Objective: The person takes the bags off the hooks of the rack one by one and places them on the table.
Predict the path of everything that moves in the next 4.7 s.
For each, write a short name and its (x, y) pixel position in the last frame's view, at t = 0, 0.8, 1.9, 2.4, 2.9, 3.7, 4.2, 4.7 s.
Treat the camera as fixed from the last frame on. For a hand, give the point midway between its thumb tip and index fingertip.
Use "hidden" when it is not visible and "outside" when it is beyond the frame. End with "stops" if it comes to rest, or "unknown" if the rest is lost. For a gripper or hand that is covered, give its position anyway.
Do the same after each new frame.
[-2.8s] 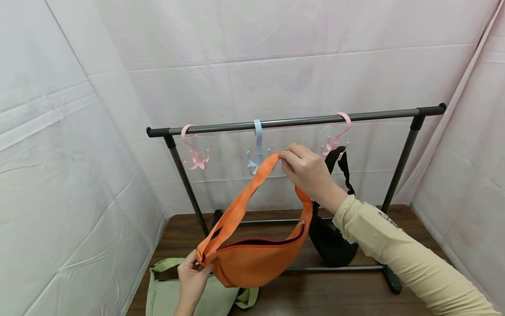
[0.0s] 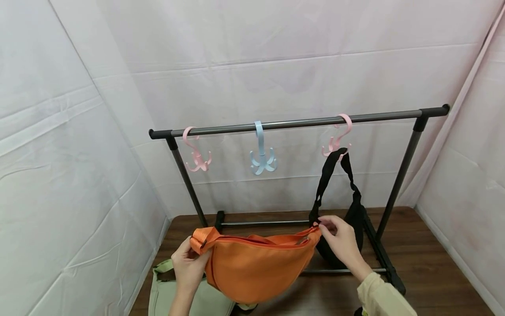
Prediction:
orange shoulder bag: (260, 268) (259, 272) (271, 283) (287, 293) (303, 299) (303, 294) stops
left hand: (208, 237) (206, 241) (211, 257) (223, 270) (240, 282) (245, 276) stops
right hand: (310, 219) (301, 250) (312, 258) (328, 274) (343, 285) (339, 282) stops

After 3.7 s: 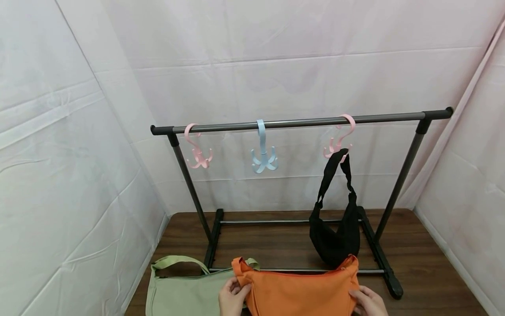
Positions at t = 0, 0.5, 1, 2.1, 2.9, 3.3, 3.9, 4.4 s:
left hand: (244, 275) (243, 271) (244, 271) (239, 264) (269, 208) (294, 192) (333, 158) (345, 133)
right hand: (337, 282) (334, 278) (336, 279) (346, 269) (348, 246) (350, 245) (349, 241) (347, 241)

